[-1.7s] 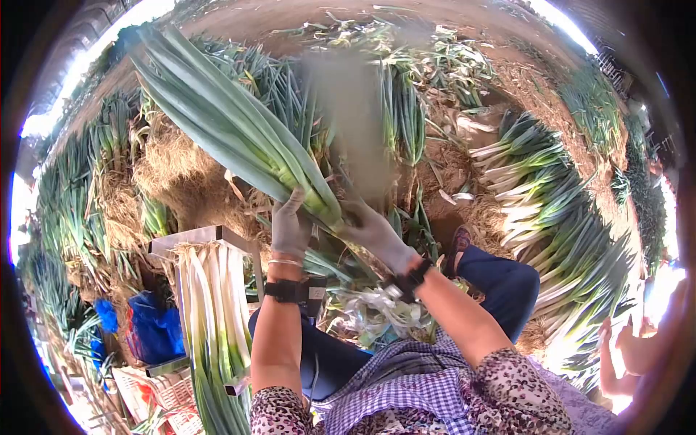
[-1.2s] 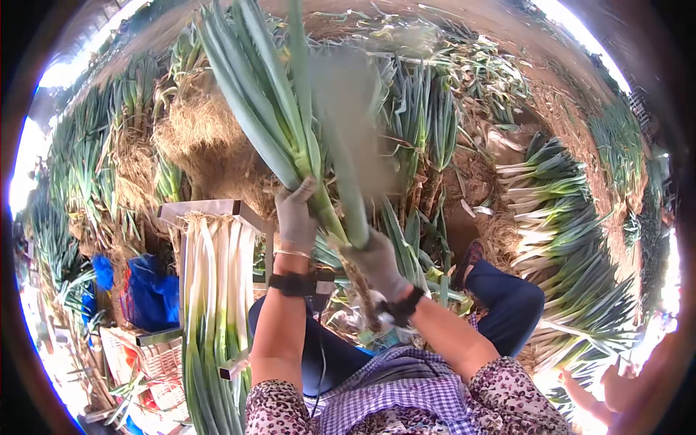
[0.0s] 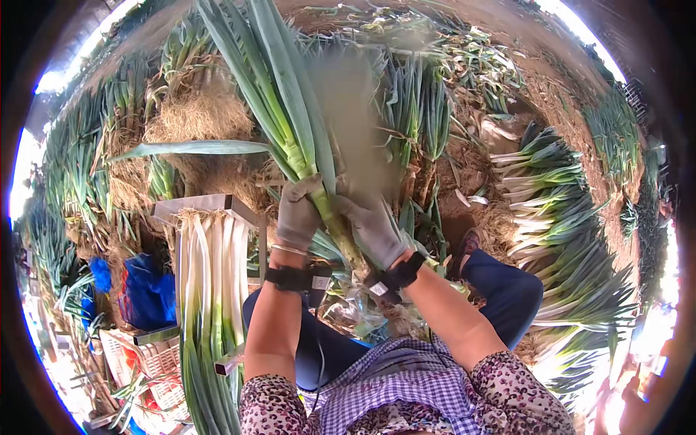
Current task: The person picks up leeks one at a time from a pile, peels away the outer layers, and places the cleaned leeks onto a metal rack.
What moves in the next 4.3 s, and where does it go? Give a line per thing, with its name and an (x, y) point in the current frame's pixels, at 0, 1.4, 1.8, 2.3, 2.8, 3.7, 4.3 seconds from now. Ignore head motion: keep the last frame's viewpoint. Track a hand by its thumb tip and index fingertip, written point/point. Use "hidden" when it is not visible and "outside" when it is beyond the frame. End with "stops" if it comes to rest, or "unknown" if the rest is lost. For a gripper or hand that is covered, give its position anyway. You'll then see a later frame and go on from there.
leek: (309, 179) (303, 177) (287, 179) (313, 153) (337, 170) (350, 159) (369, 156)
left hand: (316, 177)/(328, 160) (312, 174)/(312, 160) (285, 172)/(289, 152) (351, 181)/(351, 182) (352, 173)/(352, 180) (365, 172)/(364, 176) (369, 169)/(371, 174)
right hand: (336, 203)/(333, 195) (335, 212)/(344, 208) (384, 263)/(386, 251) (365, 234)/(363, 240) (418, 314)/(418, 310) (377, 251)/(378, 242) (417, 265)/(423, 240)

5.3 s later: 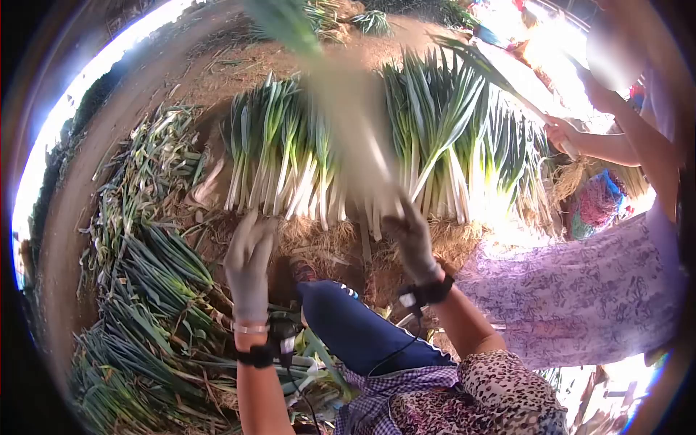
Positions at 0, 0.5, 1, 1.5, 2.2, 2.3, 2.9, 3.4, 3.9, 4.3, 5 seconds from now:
leek: (343, 114) (403, 150) (358, 160) hidden hidden hidden hidden hidden hidden hidden hidden
leek: hidden hidden hidden hidden (197, 284) (197, 292) (190, 382) outside outside outside outside
left hand: (262, 241)/(253, 218) (248, 376)/(249, 371) (251, 398)/(249, 389) (203, 428)/(203, 419) outside/(208, 433) outside/(209, 432) (199, 433)/(195, 425) outside outside outside outside
right hand: (385, 223)/(397, 186) (399, 215)/(402, 214) (365, 225)/(370, 218) (214, 368)/(211, 359) (234, 318)/(235, 308) (229, 323)/(232, 315) (224, 404)/(222, 399) outside (288, 401)/(280, 392) (239, 434)/(234, 427) outside

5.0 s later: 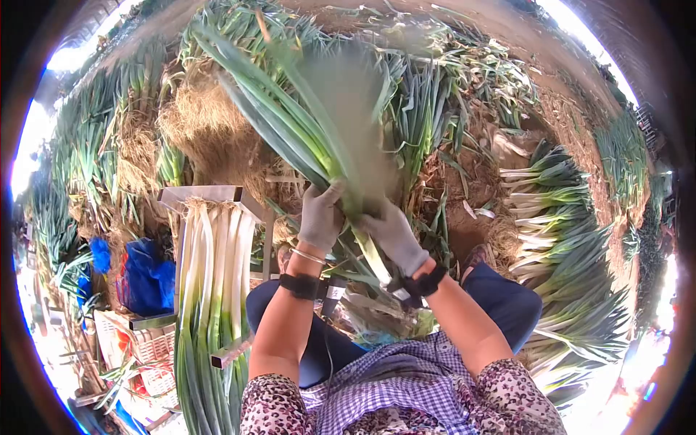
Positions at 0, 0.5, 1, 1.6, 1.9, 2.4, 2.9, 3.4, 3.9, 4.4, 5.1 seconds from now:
leek: (337, 179) (343, 182) (332, 173) (346, 190) (367, 181) (342, 168) (363, 169) (375, 176) (373, 170) (393, 192) (448, 186)
left hand: (341, 178)/(344, 166) (338, 177)/(339, 169) (330, 168)/(342, 163) (326, 170)/(350, 166) (338, 181)/(361, 183) (327, 167)/(347, 163) (384, 172)/(383, 175) (387, 175)/(385, 179) (387, 163)/(384, 168) (404, 190)/(405, 192) (496, 211)/(508, 198)
right hand: (357, 219)/(361, 203) (343, 220)/(349, 199) (399, 249)/(405, 236) (370, 235)/(369, 232) (369, 237)/(362, 240) (395, 276)/(400, 270) (393, 234)/(382, 240) (449, 297)/(442, 312) (425, 242)/(418, 238) (443, 279)/(437, 277) (445, 243)/(449, 222)

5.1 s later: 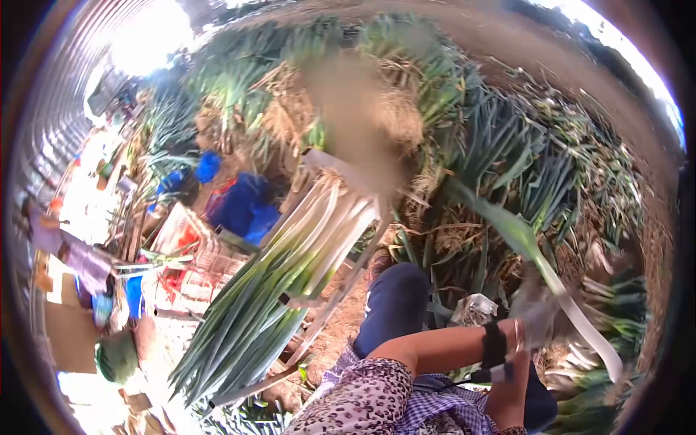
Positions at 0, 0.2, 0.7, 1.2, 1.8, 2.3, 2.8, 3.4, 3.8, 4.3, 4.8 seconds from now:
leek: (541, 261) (574, 298) (349, 184) (286, 258) hidden hidden hidden hidden hidden hidden hidden
leek: hidden hidden hidden hidden hidden (543, 231) (543, 239) (543, 269) (482, 223) (466, 238) (461, 220)
left hand: (567, 287)/(579, 285) (559, 305)/(573, 261) (264, 198)/(274, 153) (278, 287)/(277, 268) (273, 258)/(274, 248) (501, 271)/(511, 257) (500, 268)/(506, 258) (525, 250)/(524, 249) (483, 211)/(491, 207) (472, 220)/(474, 210) (468, 210)/(470, 201)
right hand: (517, 305)/(527, 291) (575, 303)/(583, 289) (565, 268)/(563, 244) (478, 292)/(473, 284) (476, 303)/(480, 300) (511, 273)/(511, 273) (515, 283)/(509, 282) (502, 342)/(510, 342) (484, 260)/(489, 247) (460, 253)/(468, 243) (465, 307)/(485, 286)

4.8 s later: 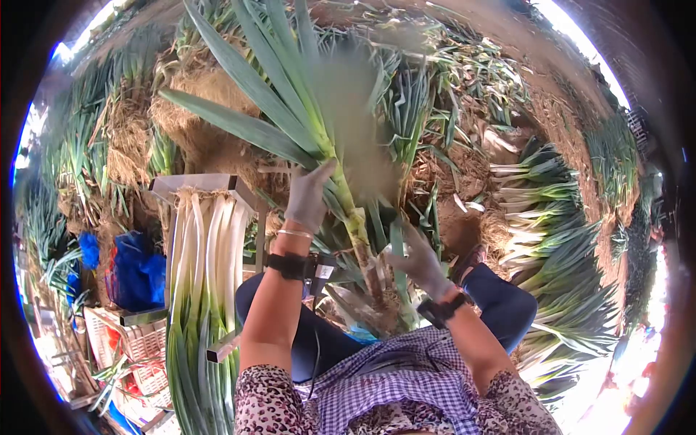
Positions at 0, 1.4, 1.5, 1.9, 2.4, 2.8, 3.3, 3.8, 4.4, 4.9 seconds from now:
leek: (334, 174) (307, 157) (312, 156) (325, 164) (328, 164) (332, 161) (340, 151) (353, 156) (353, 168) (383, 180)
left hand: (336, 161)/(335, 151) (296, 142)/(303, 127) (299, 140)/(310, 130) (308, 147)/(327, 140) (319, 146)/(335, 141) (316, 136)/(331, 132) (352, 155)/(349, 158) (371, 154)/(366, 163) (370, 162)/(366, 172) (391, 186)/(387, 192)
right hand: (386, 260)/(396, 229) (397, 252)/(400, 237) (375, 213)/(376, 199) (343, 192)/(349, 186) (366, 266)/(364, 265) (391, 270)/(381, 264) (442, 293)/(435, 307) (457, 260)/(460, 246) (450, 254)/(445, 233) (446, 274)/(441, 254)

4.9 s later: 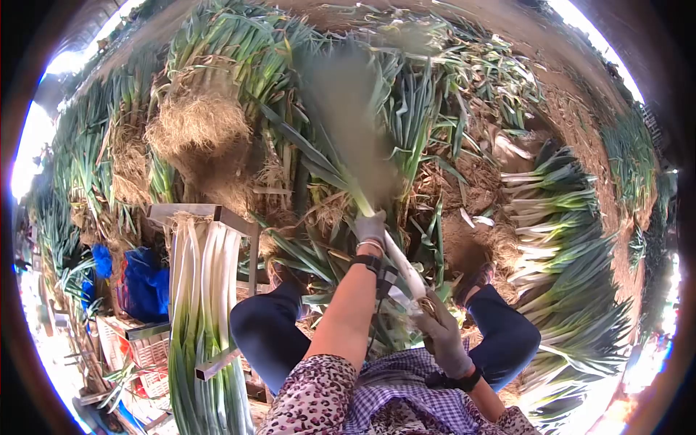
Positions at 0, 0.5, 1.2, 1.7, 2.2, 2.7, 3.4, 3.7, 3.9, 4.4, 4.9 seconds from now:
leek: (367, 209) (355, 190) (361, 236) (339, 235) (339, 316) (331, 303) (312, 278) (302, 269) (320, 280) (147, 295) (114, 367)
left hand: (381, 210)/(379, 215) (368, 179)/(371, 189) (375, 242)/(386, 248) (414, 246)/(429, 227) (420, 287)/(420, 262) (394, 273)/(404, 257) (325, 251)/(345, 243) (331, 241)/(353, 235) (375, 291)/(393, 276) (170, 283)/(99, 264) (127, 379)/(109, 377)
right hand: (423, 318)/(424, 293) (442, 293)/(443, 264) (458, 292)/(451, 277) (479, 271)/(499, 246) (553, 228)/(571, 213) (494, 274)/(513, 248) (611, 241)/(609, 242) (497, 284)/(500, 269) (440, 279)/(434, 262) unknown

